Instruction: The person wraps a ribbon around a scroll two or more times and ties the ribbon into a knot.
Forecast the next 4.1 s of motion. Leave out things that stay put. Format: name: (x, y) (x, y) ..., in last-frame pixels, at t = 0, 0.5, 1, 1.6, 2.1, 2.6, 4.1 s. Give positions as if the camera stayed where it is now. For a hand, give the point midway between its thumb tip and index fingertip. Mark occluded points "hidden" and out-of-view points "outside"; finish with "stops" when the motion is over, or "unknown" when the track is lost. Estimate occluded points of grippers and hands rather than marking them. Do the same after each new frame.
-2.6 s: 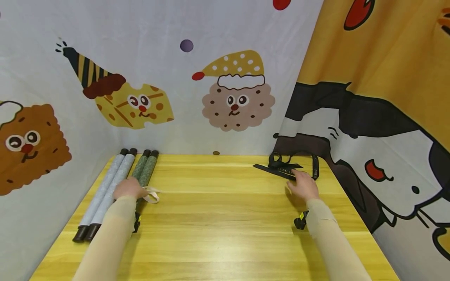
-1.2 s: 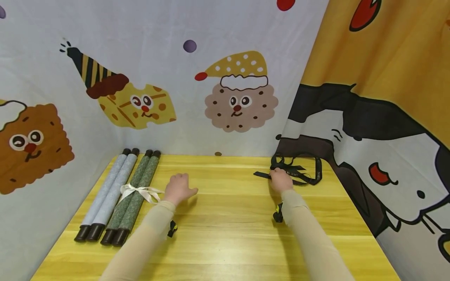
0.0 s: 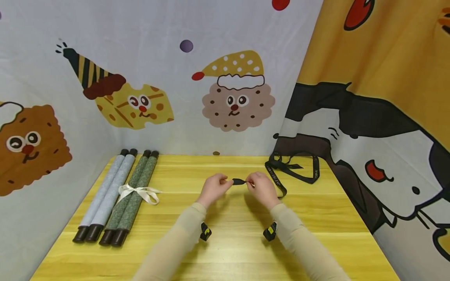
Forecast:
black printed ribbon: (276, 176) (270, 176) (268, 176) (264, 176) (272, 181) (257, 197) (260, 193)
left hand: (232, 180) (229, 186) (226, 185) (209, 181) (185, 176) (174, 176) (154, 179)
right hand: (248, 184) (239, 186) (236, 184) (241, 197) (253, 203) (266, 201) (282, 194)

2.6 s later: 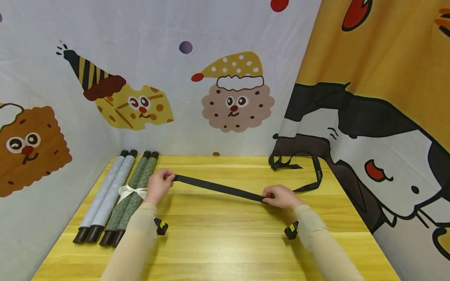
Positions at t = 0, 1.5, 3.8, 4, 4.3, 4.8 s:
pale blue double-roll scroll: (108, 194) (108, 194) (107, 194) (103, 193) (104, 187) (135, 176)
left hand: (174, 176) (154, 179) (106, 206) (101, 204) (105, 198) (134, 187)
right hand: (265, 201) (281, 194) stops

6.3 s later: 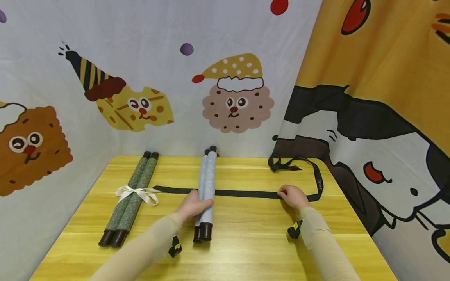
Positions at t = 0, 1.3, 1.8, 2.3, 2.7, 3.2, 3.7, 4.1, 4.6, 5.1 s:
black printed ribbon: (260, 194) (259, 193) (259, 193) (260, 193) (256, 194) (245, 193) (245, 194) (246, 194) (243, 194) (241, 195)
pale blue double-roll scroll: (207, 192) (222, 196) stops
left hand: (208, 201) (201, 192) (177, 187) (172, 191) (157, 183) (122, 182) (137, 181) (178, 187) (180, 192) (156, 181)

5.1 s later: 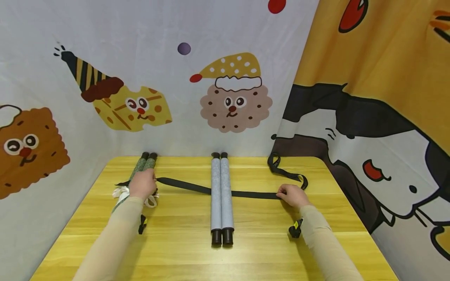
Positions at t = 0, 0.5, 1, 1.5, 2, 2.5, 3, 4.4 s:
left hand: (155, 182) (116, 178) (96, 185) (101, 180) (143, 179) (160, 193) (164, 200) (165, 194)
right hand: (280, 196) (280, 197) (281, 197) (281, 197) (280, 191) (289, 194) (293, 202) (290, 192)

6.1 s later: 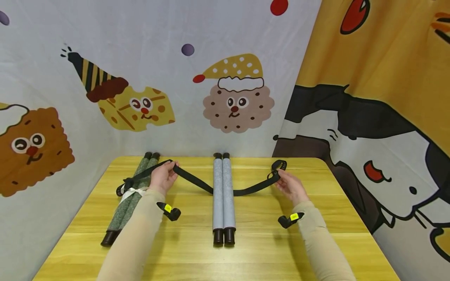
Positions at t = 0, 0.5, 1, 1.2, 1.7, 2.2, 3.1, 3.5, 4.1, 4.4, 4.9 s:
black printed ribbon: (238, 193) (237, 188) (236, 174) (233, 172) (233, 172) (230, 172) (228, 172) (228, 172) (228, 170) (229, 171) (225, 176)
left hand: (173, 160) (195, 155) (225, 161) (230, 161) (231, 165) (227, 166) (222, 162) (222, 161) (218, 165) (224, 173) (214, 166)
right hand: (280, 171) (263, 158) (240, 153) (235, 153) (232, 154) (231, 154) (229, 164) (227, 162) (228, 157) (227, 157) (224, 166)

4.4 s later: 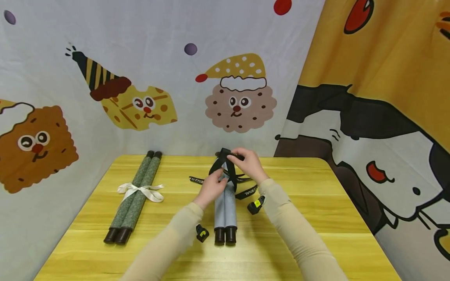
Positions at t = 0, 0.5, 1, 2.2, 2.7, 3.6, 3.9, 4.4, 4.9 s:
black printed ribbon: (231, 170) (227, 175) (225, 180) (224, 156) (224, 156) (224, 180) (224, 184) stops
left hand: (225, 172) (215, 165) (215, 168) (201, 152) (192, 148) (161, 172) (153, 177) (149, 185) (149, 186)
right hand: (229, 157) (226, 166) (224, 173) (245, 151) (254, 146) (282, 171) (290, 176) (289, 187) (289, 193)

